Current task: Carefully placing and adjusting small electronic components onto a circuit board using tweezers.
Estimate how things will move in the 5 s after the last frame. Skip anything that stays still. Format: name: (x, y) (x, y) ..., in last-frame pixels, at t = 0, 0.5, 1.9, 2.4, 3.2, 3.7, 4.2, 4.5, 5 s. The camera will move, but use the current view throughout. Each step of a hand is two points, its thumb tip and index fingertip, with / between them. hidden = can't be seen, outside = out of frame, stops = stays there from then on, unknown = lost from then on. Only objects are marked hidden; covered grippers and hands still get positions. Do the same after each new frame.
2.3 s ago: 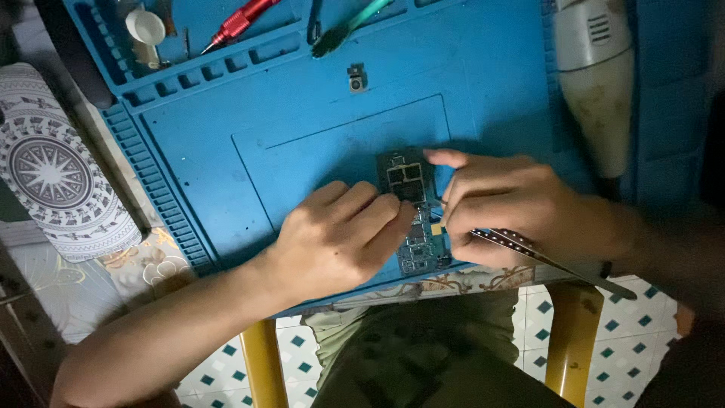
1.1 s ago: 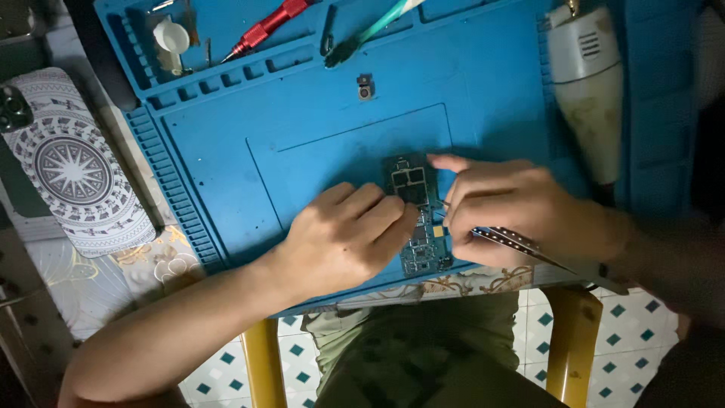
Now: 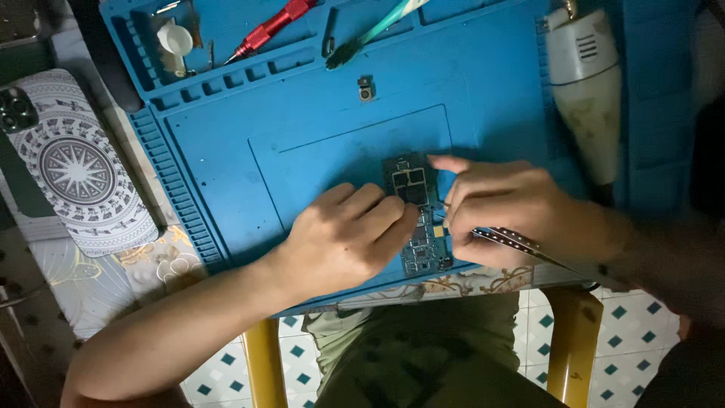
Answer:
green circuit board: (417, 215) (417, 215) (417, 215) (417, 215) (408, 227) stops
metal tweezers: (501, 237) (501, 237) (502, 235) (500, 234) (478, 234) (471, 234) (469, 236) stops
left hand: (412, 216)/(409, 213) (412, 213)/(405, 215) (408, 214)/(408, 211) (408, 208)/(402, 214) (379, 204)/(364, 213) (377, 196)/(365, 210) (379, 195)/(373, 210) (379, 194)/(368, 214) (379, 194)/(368, 213)
right hand: (441, 237)/(466, 246) (443, 242)/(466, 250) (444, 231)/(466, 245) (441, 238)/(463, 244) (402, 242)/(414, 241) (408, 233)/(426, 241) (411, 229)/(431, 244) (408, 237)/(432, 245) (406, 234)/(430, 245)

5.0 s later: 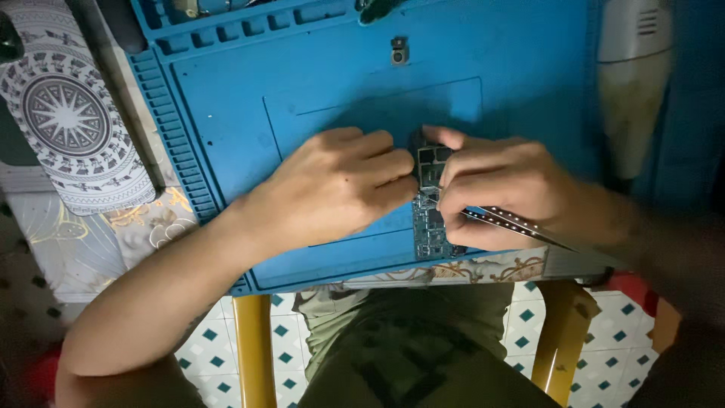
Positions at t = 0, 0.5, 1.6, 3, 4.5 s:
metal tweezers: (498, 219) (501, 218) (503, 221) (501, 224) (515, 174)
left hand: (404, 168)/(392, 187) (403, 166)/(391, 189) (403, 168)/(392, 189) (405, 173)/(396, 190) (421, 180)/(418, 202)
right hand: (432, 212)/(458, 225) (433, 212)/(462, 227) (433, 209)/(456, 226) (432, 212)/(466, 229) (457, 148)/(453, 135)

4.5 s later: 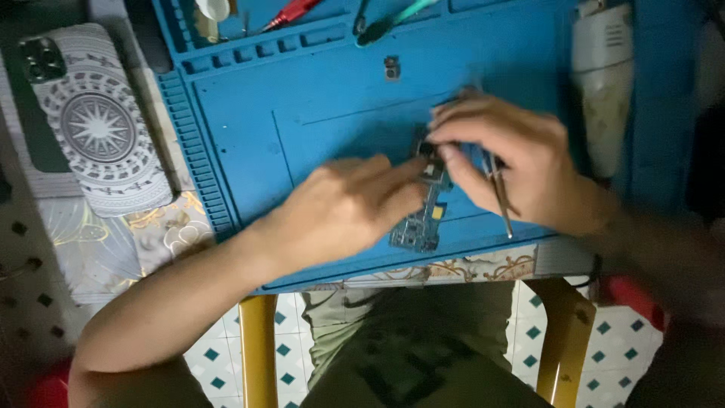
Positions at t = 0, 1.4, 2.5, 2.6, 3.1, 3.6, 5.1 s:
left hand: (411, 181)/(409, 199) (386, 157)/(405, 150) (386, 142)/(403, 144) (394, 142)/(404, 142) (389, 148)/(405, 144) (387, 139)/(400, 146) (393, 140)/(395, 150)
right hand: (442, 151)/(438, 139) (445, 169)/(446, 164) (438, 170)/(440, 170) (437, 170)/(438, 169) (440, 170)/(440, 168) (444, 169)/(445, 164) (437, 171)/(441, 164)

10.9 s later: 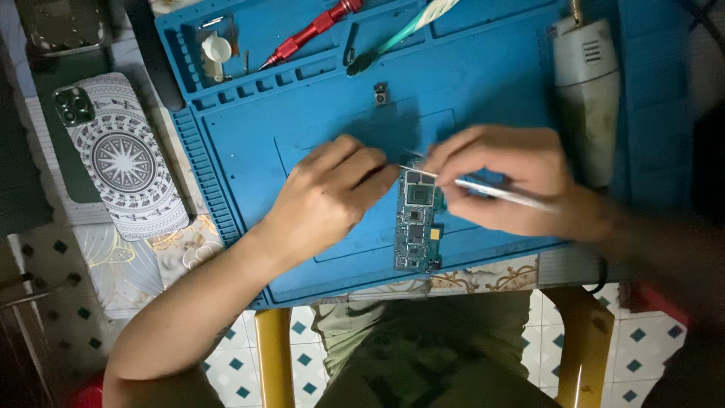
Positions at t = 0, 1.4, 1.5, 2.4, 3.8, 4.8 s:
metal tweezers: (481, 188) (499, 162) (499, 162) (500, 161) (500, 138) (500, 140)
right hand: (433, 191)/(436, 182) (432, 174)/(433, 159) (431, 173)/(433, 159) (433, 170)/(435, 159) (431, 162)/(444, 156) (429, 164)/(442, 156)

